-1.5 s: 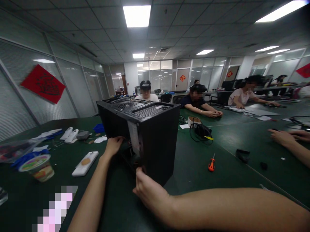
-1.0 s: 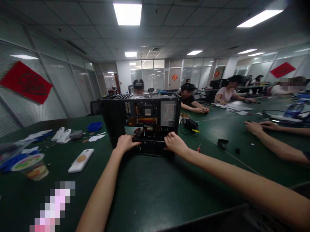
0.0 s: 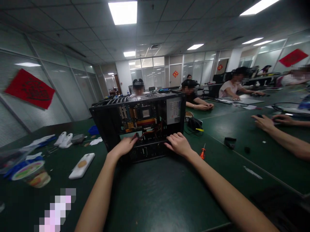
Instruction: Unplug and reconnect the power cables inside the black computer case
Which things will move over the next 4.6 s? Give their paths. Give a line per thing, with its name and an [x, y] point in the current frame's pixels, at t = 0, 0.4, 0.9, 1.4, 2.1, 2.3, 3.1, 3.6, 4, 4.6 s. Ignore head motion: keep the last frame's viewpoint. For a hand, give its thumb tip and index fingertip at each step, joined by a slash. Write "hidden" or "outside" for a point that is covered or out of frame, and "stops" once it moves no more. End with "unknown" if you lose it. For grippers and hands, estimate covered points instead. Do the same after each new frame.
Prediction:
multicolored power cable bundle with black connector: [139, 137] [138, 138] [141, 127] [151, 126] [143, 127] [140, 129] [140, 129] [142, 127] [147, 120] [143, 123]
left hand: [137, 139]/[136, 145] [136, 141]/[138, 140] [140, 131]/[139, 130] [153, 134]/[154, 120] [149, 135]/[150, 119] [147, 136]/[148, 122] [145, 135]/[149, 123] [143, 135]/[148, 117] [147, 129]/[147, 116] [138, 125]/[140, 118]
right hand: [165, 143]/[168, 141] [147, 140]/[145, 134] [137, 133]/[139, 133] [157, 114]/[163, 125] [144, 129]/[146, 133] [142, 127]/[145, 134] [143, 130]/[141, 133] [144, 133]/[138, 129] [146, 120]/[147, 111] [148, 125]/[141, 115]

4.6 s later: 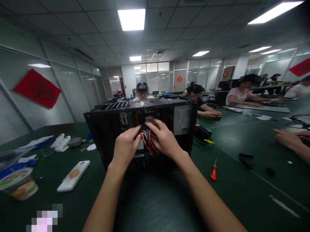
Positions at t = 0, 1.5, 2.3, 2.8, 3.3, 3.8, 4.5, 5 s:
multicolored power cable bundle with black connector: [146, 134] [151, 143] [150, 143] [149, 143] [151, 142] [150, 142] stops
left hand: [140, 134]/[142, 126] [145, 140]/[145, 137] [146, 140]/[146, 138] [146, 139]/[144, 137] [149, 141]/[146, 143] [147, 142]/[146, 145] [147, 140]/[145, 140] [147, 139]/[147, 137]
right hand: [152, 135]/[144, 123] [155, 141]/[155, 141] [155, 143]/[154, 142] [155, 142]/[153, 140] [157, 138]/[154, 136] [155, 139]/[151, 139] [154, 139]/[153, 138] [152, 137]/[152, 137]

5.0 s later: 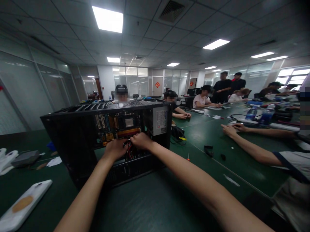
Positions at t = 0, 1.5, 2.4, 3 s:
left hand: [128, 144]/[127, 142] [128, 143]/[128, 142] [123, 146]/[125, 147] [127, 158]/[129, 159]
right hand: [133, 141]/[133, 141] [137, 143]/[134, 142] [140, 142]/[141, 143] [146, 157]/[151, 155]

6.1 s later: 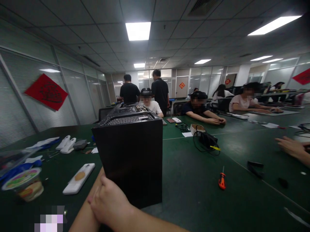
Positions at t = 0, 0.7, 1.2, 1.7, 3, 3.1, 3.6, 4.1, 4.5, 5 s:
black computer case: [131, 145] [136, 148] [149, 139] [153, 138] [152, 133] stops
multicolored power cable bundle with black connector: [151, 157] [151, 157] [151, 157] [151, 157] [152, 157] [154, 158] [157, 157] [152, 156] [151, 151] [160, 141]
right hand: [89, 201]/[97, 197] [106, 210]/[111, 209] [173, 187]/[168, 176] [179, 161]/[185, 158] [175, 181]/[185, 197] unknown

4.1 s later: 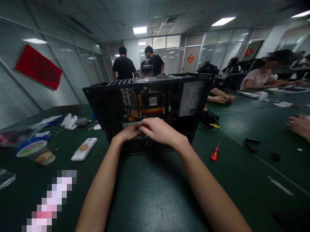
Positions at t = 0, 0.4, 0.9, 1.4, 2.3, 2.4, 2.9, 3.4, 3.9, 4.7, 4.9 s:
multicolored power cable bundle with black connector: [141, 131] [141, 126] [134, 106] [129, 102] [109, 103] [108, 104] hidden hidden hidden hidden hidden
left hand: [141, 130]/[142, 130] [142, 124]/[144, 124] [151, 127]/[153, 109] [154, 132]/[152, 102] [144, 130]/[147, 110] [144, 130]/[148, 112] [140, 132]/[147, 116] [141, 133]/[146, 111] [144, 131]/[151, 113] [147, 139]/[146, 114] [146, 135]/[146, 111]
right hand: [141, 131]/[141, 130] [142, 125]/[144, 126] [153, 115]/[155, 121] [151, 118]/[154, 123] [142, 124]/[143, 127] [142, 126]/[142, 128] [142, 131]/[139, 131] [143, 131]/[138, 133] [148, 130]/[144, 131] [141, 136]/[143, 135] [142, 134]/[142, 134]

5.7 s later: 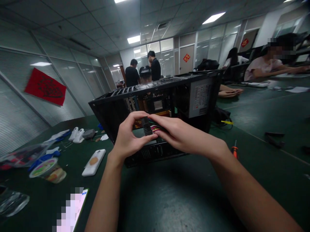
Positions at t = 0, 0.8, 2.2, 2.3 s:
multicolored power cable bundle with black connector: [151, 126] [153, 123] [155, 131] [154, 131]
left hand: [157, 137]/[148, 117] [156, 129]/[151, 115] [154, 136]/[150, 145] [154, 136]/[149, 145]
right hand: [156, 134]/[141, 121] [158, 131]/[146, 116] [156, 139]/[146, 122] [156, 140]/[145, 123]

